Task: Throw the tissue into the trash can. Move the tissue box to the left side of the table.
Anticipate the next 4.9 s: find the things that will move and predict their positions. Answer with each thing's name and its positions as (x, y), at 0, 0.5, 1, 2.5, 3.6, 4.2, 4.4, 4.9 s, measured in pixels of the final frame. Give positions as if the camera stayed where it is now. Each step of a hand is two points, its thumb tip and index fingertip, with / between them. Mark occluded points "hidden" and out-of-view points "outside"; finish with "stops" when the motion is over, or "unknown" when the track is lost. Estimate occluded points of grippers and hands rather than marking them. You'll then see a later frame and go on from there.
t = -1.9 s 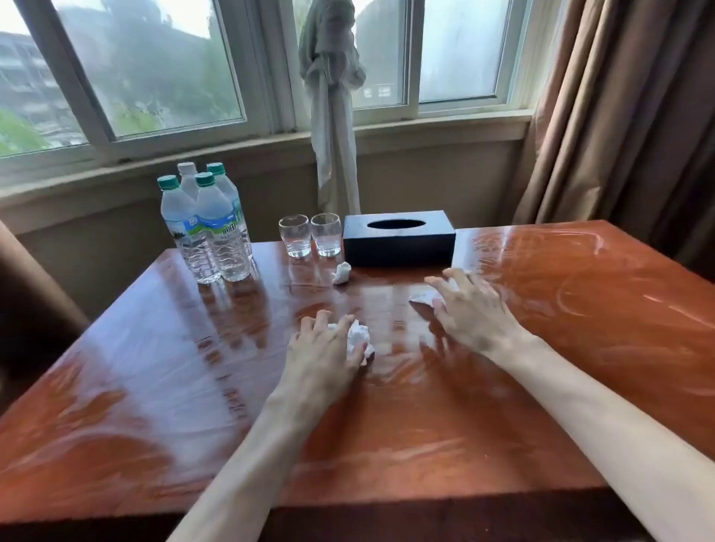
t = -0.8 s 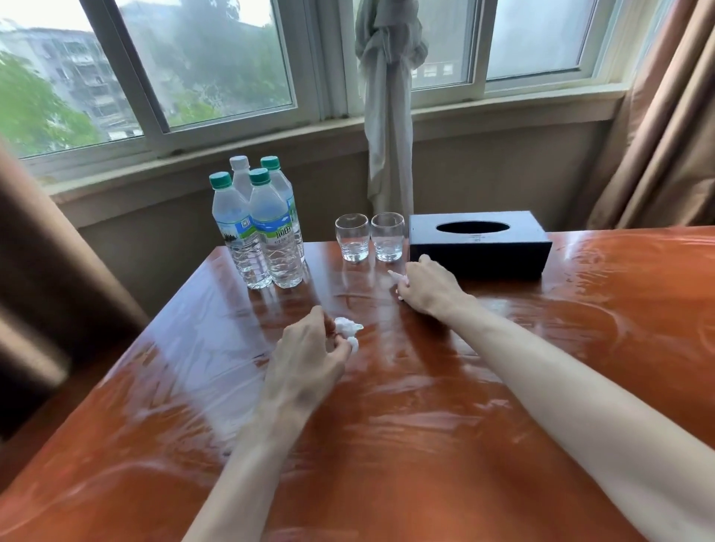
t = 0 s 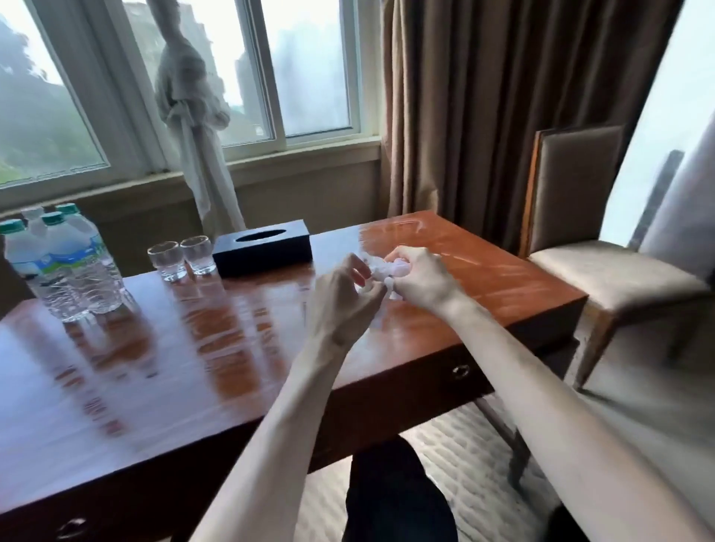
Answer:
crumpled white tissue: (374, 279) (617, 453) hidden hidden hidden hidden hidden hidden
crumpled white tissue: (392, 268) (645, 443) (640, 519) hidden hidden hidden hidden hidden
small white tissue wad: (392, 286) (654, 453) (634, 522) hidden hidden hidden hidden hidden
black tissue box: (263, 247) (263, 247) (263, 247) (263, 247) (257, 237) (3, 329) outside outside
left hand: (384, 280)/(371, 279) (613, 457)/(605, 456) (601, 524)/(595, 510) (231, 258)/(228, 242) (247, 256)/(244, 236) outside outside outside
right hand: (381, 277)/(384, 268) (645, 456)/(646, 452) (643, 524)/(643, 522) (252, 246)/(249, 234) (252, 250)/(261, 235) outside outside outside

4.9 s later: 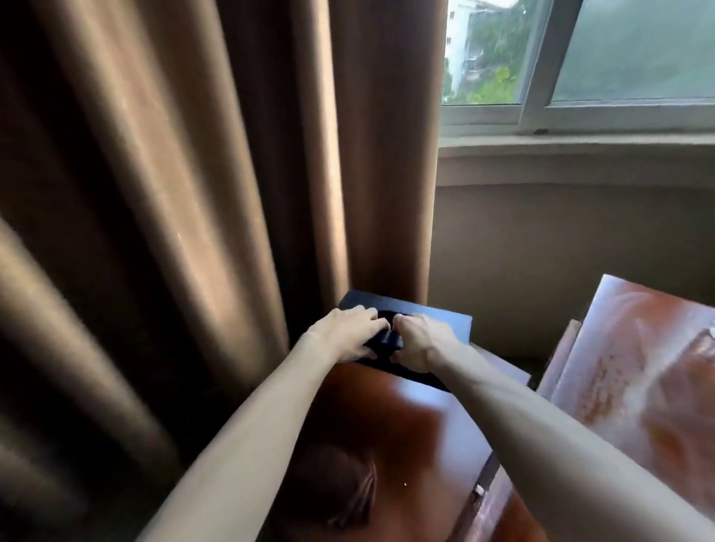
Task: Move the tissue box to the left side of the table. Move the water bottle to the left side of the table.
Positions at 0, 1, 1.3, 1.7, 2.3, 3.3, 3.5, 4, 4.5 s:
black tissue box: (400, 338) (402, 353) (414, 338) (422, 328) (431, 341) stops
green-capped water bottle: outside outside outside outside outside outside outside (588, 264) (376, 317)
green-capped water bottle: outside outside outside outside outside outside outside outside (430, 314)
left hand: (377, 352)/(383, 326) (382, 368)/(384, 335) (394, 349)/(397, 320) (401, 338)/(405, 313) (420, 298)/(427, 281) outside outside (609, 324)/(568, 271) (385, 350)/(367, 325)
right hand: (392, 349)/(399, 333) (389, 375)/(407, 348) (402, 356)/(433, 328) (409, 345)/(441, 322) (462, 299)/(473, 274) outside outside (676, 324)/(704, 306) (413, 339)/(430, 329)

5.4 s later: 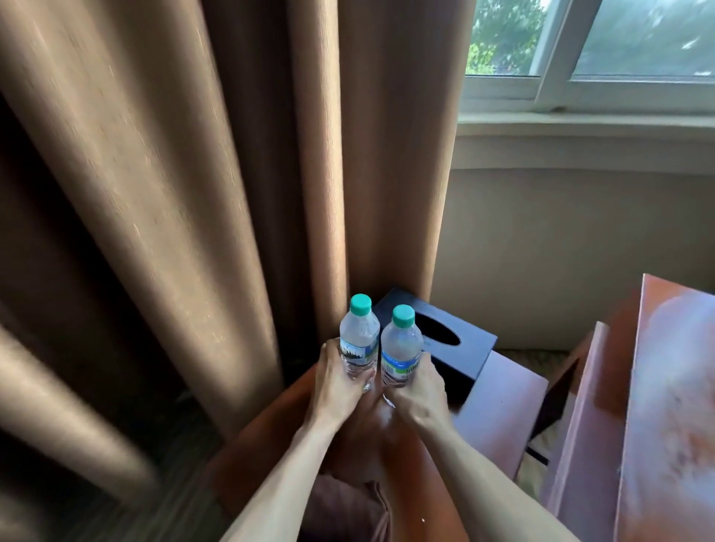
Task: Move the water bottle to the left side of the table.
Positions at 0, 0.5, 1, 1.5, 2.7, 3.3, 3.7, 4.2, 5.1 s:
green-capped water bottle: (359, 341) (365, 324) stops
green-capped water bottle: (400, 353) (402, 336) (402, 337) (410, 342) stops
white-capped water bottle: outside outside outside outside outside (551, 263) (330, 349) (334, 369) (341, 347)
green-capped water bottle: outside outside outside outside outside (680, 279) (395, 356) (383, 381) (382, 364)
left hand: (370, 375)/(350, 352) (375, 356)/(356, 333) (382, 360)/(358, 342) (503, 369)/(473, 311) outside (584, 327)/(524, 267) (350, 386)/(327, 369) (357, 396)/(333, 379) (359, 384)/(331, 360)
right hand: (383, 379)/(400, 369) (382, 363)/(401, 352) (379, 369)/(408, 368) (529, 387)/(536, 330) outside (601, 330)/(634, 300) (368, 384)/(398, 357) (358, 395)/(386, 386) (365, 389)/(390, 384)

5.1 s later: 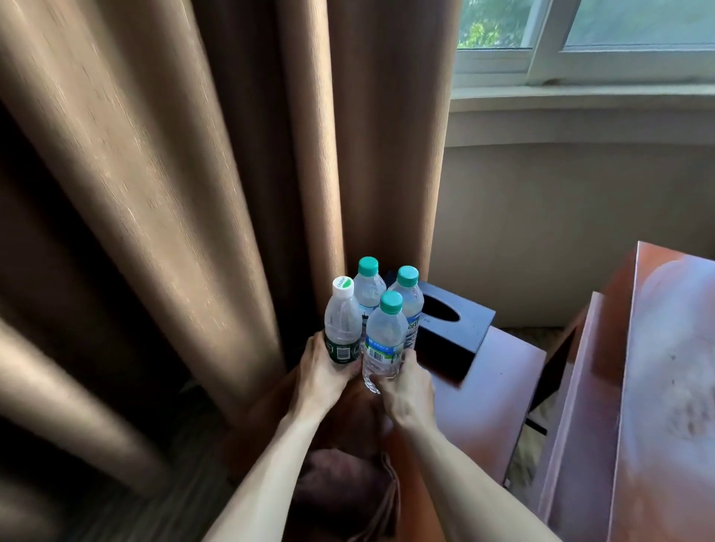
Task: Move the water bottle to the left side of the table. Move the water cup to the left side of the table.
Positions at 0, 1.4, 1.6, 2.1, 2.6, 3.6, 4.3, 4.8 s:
clear drinking glass: outside outside outside outside outside (319, 392) (318, 396) (319, 386)
clear drinking glass: outside outside outside outside outside (355, 413) (354, 409) (351, 401)
left hand: (363, 362)/(334, 340) outside outside outside outside (334, 416)/(322, 367) (316, 407)/(322, 354) (324, 402)/(322, 350)
right hand: (369, 366)/(393, 361) outside outside outside outside (349, 415)/(336, 358) (359, 421)/(356, 380) (355, 410)/(364, 365)

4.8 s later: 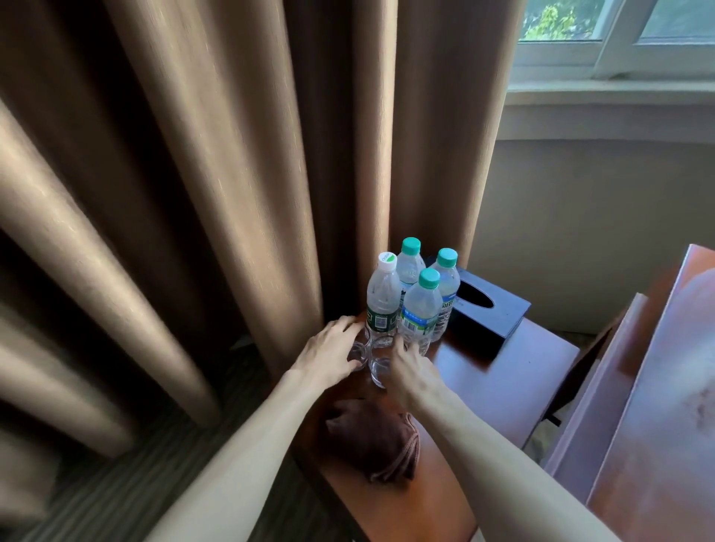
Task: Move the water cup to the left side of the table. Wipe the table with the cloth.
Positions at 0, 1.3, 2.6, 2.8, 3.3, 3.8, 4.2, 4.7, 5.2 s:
brown cloth: (373, 439) (338, 462) (619, 492) (639, 530) outside (687, 489) (676, 480) outside (666, 392)
left hand: (360, 361)/(362, 317) (296, 469)/(291, 408) (551, 511)/(566, 523) (563, 526)/outside (571, 528)/(570, 536) (561, 516)/(558, 536) outside (554, 530)/(554, 525) (598, 522)/(600, 508)
right hand: (387, 370)/(398, 335) (325, 494)/(348, 443) (600, 513)/(596, 421) outside/(620, 453) outside (658, 501)/(652, 447) (665, 494)/(638, 431) outside (638, 403)/(633, 367)

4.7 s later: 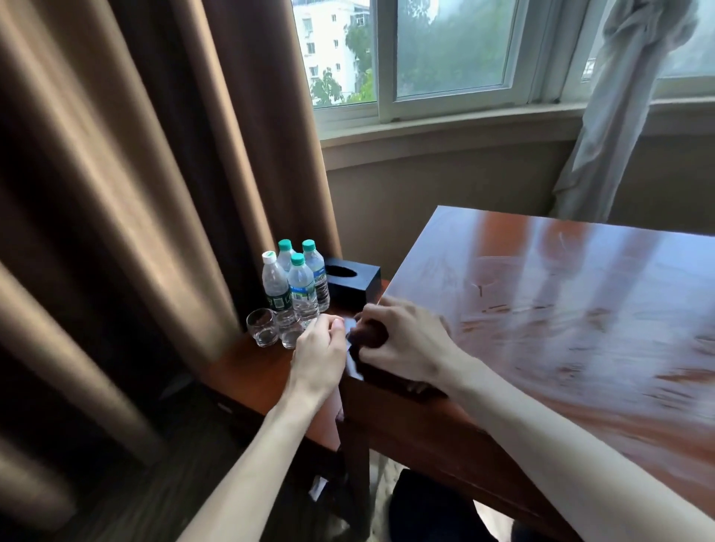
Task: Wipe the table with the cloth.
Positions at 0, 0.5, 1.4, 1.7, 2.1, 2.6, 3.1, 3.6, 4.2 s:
brown cloth: (378, 343) (397, 266) (343, 372) (362, 360) (404, 277) (355, 366) (380, 310) (437, 211) (435, 248)
left hand: (334, 320)/(344, 326) (357, 315)/(367, 317) (290, 341)/(307, 349) (319, 327)/(332, 331) (357, 323)/(368, 323) (309, 315)/(326, 307) (345, 323)/(352, 322) (417, 241)/(414, 246) (415, 235)/(418, 247)
right hand: (362, 346)/(364, 326) (380, 272)/(381, 260) (331, 387)/(327, 360) (347, 369)/(346, 341) (392, 277)/(396, 269) (335, 376)/(343, 353) (362, 315)/(368, 300) (425, 211)/(431, 209) (421, 247)/(425, 241)

